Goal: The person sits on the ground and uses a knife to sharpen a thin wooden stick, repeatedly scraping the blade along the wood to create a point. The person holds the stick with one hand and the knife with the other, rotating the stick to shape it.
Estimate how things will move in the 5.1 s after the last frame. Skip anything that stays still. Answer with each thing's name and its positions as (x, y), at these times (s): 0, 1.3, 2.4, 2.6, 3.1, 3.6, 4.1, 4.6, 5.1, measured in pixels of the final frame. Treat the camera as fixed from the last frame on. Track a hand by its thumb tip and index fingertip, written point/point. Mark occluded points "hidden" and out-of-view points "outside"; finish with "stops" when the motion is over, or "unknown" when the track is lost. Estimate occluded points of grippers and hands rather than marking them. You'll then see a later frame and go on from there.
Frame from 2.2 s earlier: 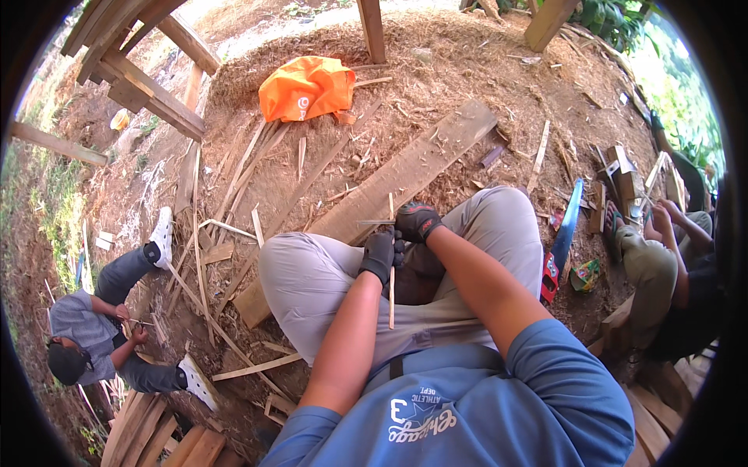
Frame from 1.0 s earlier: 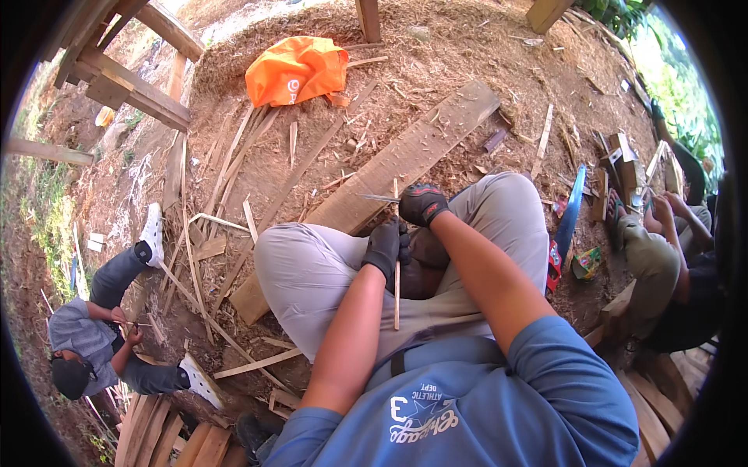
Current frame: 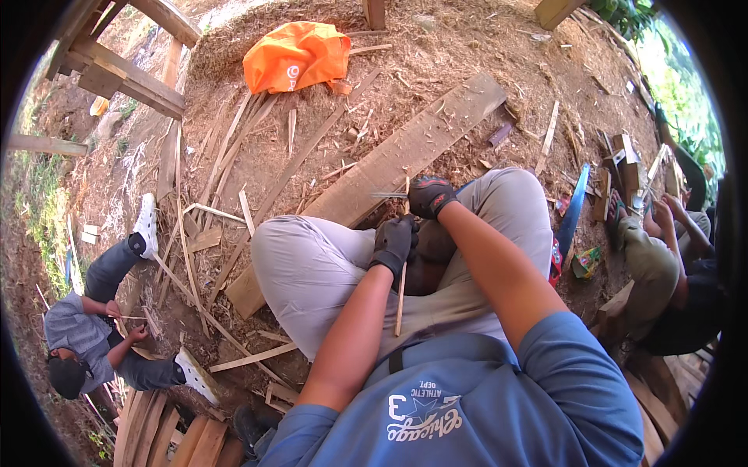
thin wooden stick: (404, 257) (405, 253) (398, 221) (404, 220) (402, 214) stops
knife: (397, 195) (415, 167) (392, 193) (390, 195) (395, 203) (396, 198) (398, 205) (406, 184) (402, 169)
left hand: (414, 214)/(418, 227) (405, 200)/(417, 210) (400, 220)/(409, 223) (404, 217)/(409, 223) (401, 206)/(411, 217) (402, 209)/(412, 221) (403, 208)/(414, 220) (408, 215)/(415, 225) (408, 216)/(415, 230)
right hand: (418, 201)/(420, 197) (423, 175)/(431, 181) (404, 198)/(407, 197) (406, 206)/(412, 204) (413, 207)/(419, 205) (416, 201)/(421, 200) (415, 208)/(418, 205) (421, 190)/(425, 188) (425, 174)/(429, 177)

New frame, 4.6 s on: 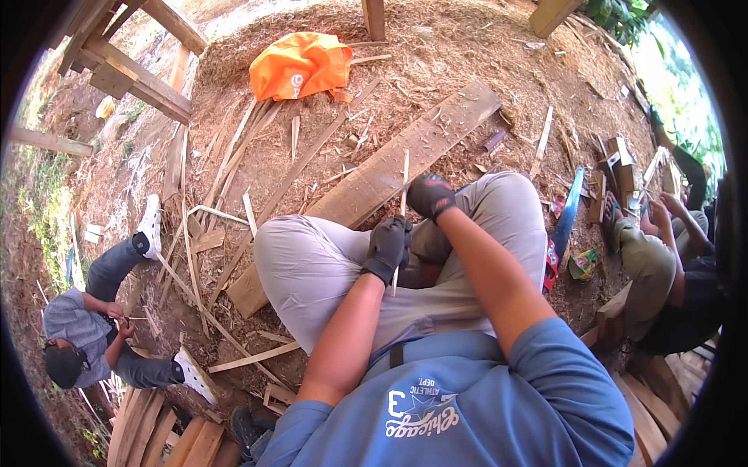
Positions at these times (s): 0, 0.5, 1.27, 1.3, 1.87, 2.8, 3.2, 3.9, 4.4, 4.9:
thin wooden stick: (402, 219) (398, 217) (410, 221) (408, 222) (400, 238) (398, 218) (398, 219) stops
knife: (401, 189) (397, 175) (447, 189) (445, 185) (418, 191) (411, 221) (403, 227) (400, 221) (399, 224) (409, 229)
left hand: (402, 218)/(409, 227) (403, 218)/(409, 232) (400, 222)/(418, 236) (399, 223)/(417, 237) (386, 295)/(373, 275) (421, 243)/(413, 230) (420, 244)/(414, 229) (423, 253)/(412, 232) (423, 253)/(414, 234) (426, 254)/(417, 236)
right hand: (415, 194)/(418, 193) (419, 180)/(422, 182) (425, 207)/(424, 214) (419, 206)/(420, 214) (397, 211)/(406, 221) (415, 233)/(419, 232) (418, 234)/(423, 230) (419, 224)/(425, 225) stops

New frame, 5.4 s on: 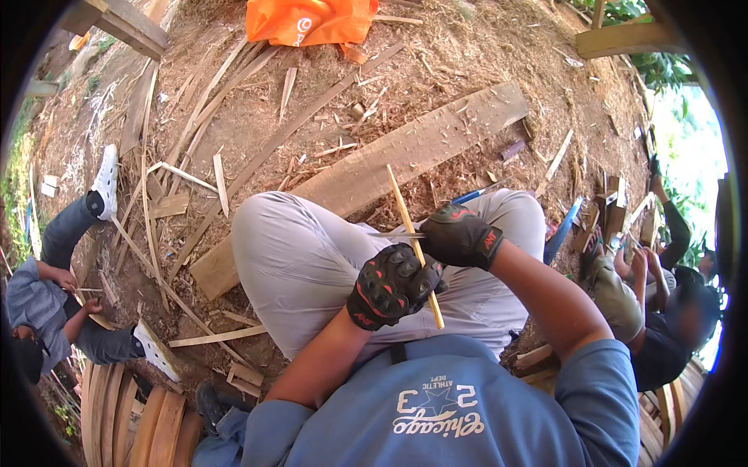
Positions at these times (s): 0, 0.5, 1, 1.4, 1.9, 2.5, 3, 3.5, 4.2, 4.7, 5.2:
knife: (408, 235) (403, 232) (409, 235) (403, 200) (405, 224) (387, 174) (406, 217) (397, 231) (399, 236) stops
left hand: (437, 286)/(438, 273) (436, 286)/(433, 274) (441, 283)/(439, 272) (444, 287)/(438, 275) (442, 286)/(441, 275) (440, 284)/(438, 269) (422, 270)/(424, 259) (424, 281)/(431, 270) (436, 287)/(441, 277) stops
right hand: (428, 240)/(433, 242) (423, 229)/(429, 231) (432, 234)/(436, 237) (426, 213)/(430, 214) (428, 223)/(436, 223) (408, 186)/(412, 185) (416, 237)/(418, 237) (420, 248)/(426, 243) (426, 238)/(432, 235) (420, 243)/(428, 240) (427, 239)/(434, 237)

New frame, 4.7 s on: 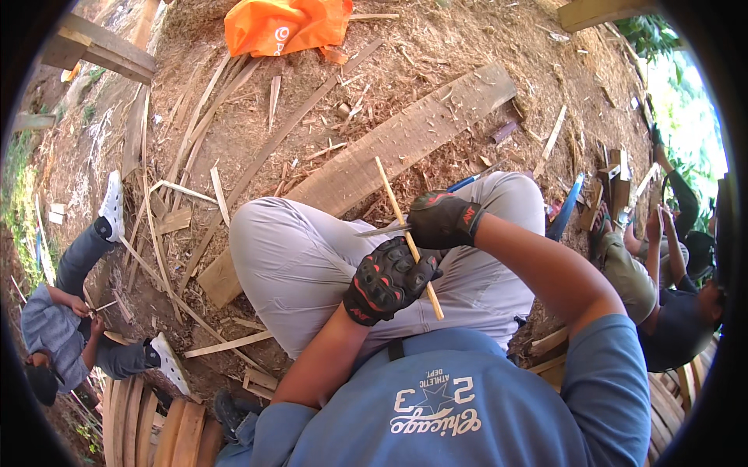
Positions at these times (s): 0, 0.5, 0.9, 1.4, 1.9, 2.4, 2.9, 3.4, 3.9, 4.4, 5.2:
thin wooden stick: (409, 237) (406, 236) (404, 236) (407, 237) (395, 235) (390, 233) stops
knife: (393, 229) (396, 228) (385, 219) (381, 180) (413, 197) (399, 162) (400, 172) (384, 196) (384, 194) (380, 185) (418, 158)
left hand: (429, 276)/(433, 265) (425, 276)/(428, 264) (425, 274)/(427, 261) (427, 273)/(430, 259) (410, 258)/(409, 243) (408, 259)/(413, 244) (433, 282)/(422, 276) (430, 296)/(424, 287) (424, 303)/(422, 289) (422, 302)/(417, 289) (429, 294)/(424, 285)
right hand: (415, 234)/(423, 230) (422, 230)/(430, 227) (416, 224)/(422, 219) (406, 194)/(409, 191) (417, 219)/(427, 219) (390, 187)/(399, 210) (389, 194)/(397, 213) (395, 201)/(411, 203) (400, 195)/(408, 198) (398, 193)/(406, 196) (398, 183)/(408, 201)

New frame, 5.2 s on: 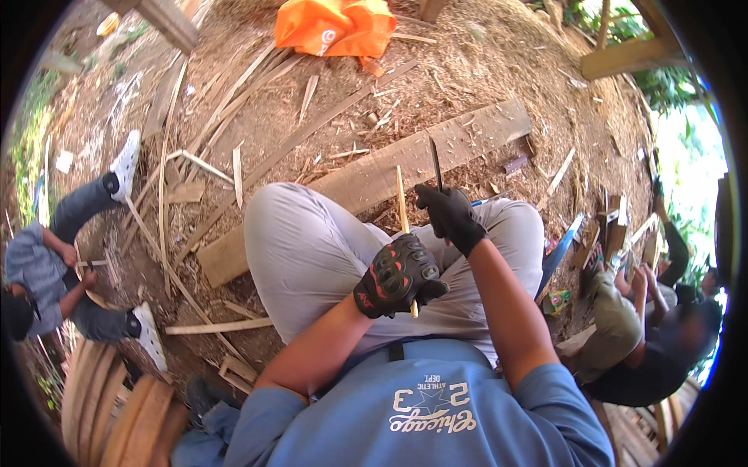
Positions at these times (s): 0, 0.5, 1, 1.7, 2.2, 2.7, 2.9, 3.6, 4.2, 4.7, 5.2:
thin wooden stick: (406, 238) (413, 240) (411, 239) (408, 239) (412, 238) (412, 240) (412, 239) (408, 238) (470, 173) (434, 153) (349, 173)
knife: (438, 173) (435, 187) (432, 184) (404, 192) (410, 182) (406, 195) (405, 195) (442, 174) (528, 147) (410, 151) (389, 153)
left hand: (434, 295)/(430, 286) (451, 296)/(444, 285) (453, 299)/(441, 290) (450, 277)/(431, 276) (451, 282)/(435, 281) (451, 286)/(434, 281) (450, 287)/(435, 281) (443, 274)/(433, 273) (413, 264)/(408, 243) (344, 164)/(336, 114) (338, 178)/(341, 162)
right hand: (417, 192)/(422, 212) (411, 204)/(407, 212) (409, 206)/(413, 221) (420, 193)/(430, 197) (428, 186)/(433, 186) (418, 196)/(430, 200) (418, 193)/(429, 196) (429, 207)/(426, 210) (481, 149)/(476, 169) (426, 161)/(431, 158) (371, 193)/(374, 178)

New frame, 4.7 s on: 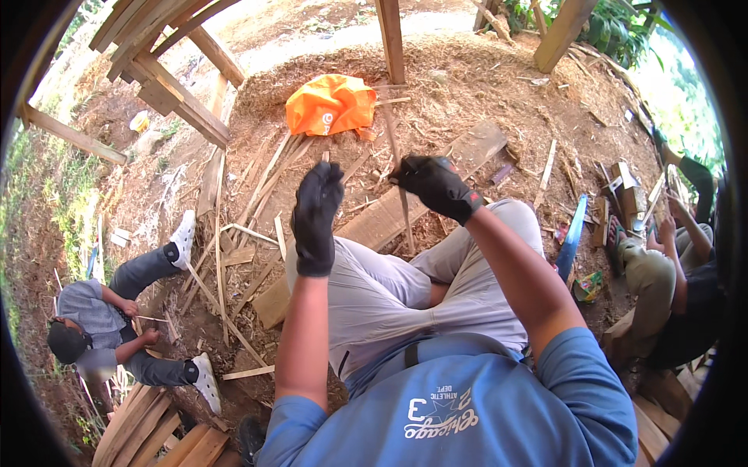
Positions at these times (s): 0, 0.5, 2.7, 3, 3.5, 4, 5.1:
thin wooden stick: (400, 175) (351, 206) (401, 256) (397, 255) (402, 257) (396, 255) (414, 261)
knife: (383, 179) (381, 190) (396, 248) (394, 243) (399, 238) (392, 241) (405, 246)
left hand: (335, 190)/(326, 164) (338, 205)/(340, 196) (415, 251)/(408, 259) (412, 250)/(408, 255) (415, 251)/(409, 256) (410, 251)/(407, 256) (430, 265)/(423, 266)
right hand: (393, 180)/(401, 181) (373, 220)/(376, 212) (417, 248)/(420, 249) (413, 240)/(417, 242) (418, 240)/(423, 243) (414, 240)/(417, 240) (424, 237)/(427, 238)

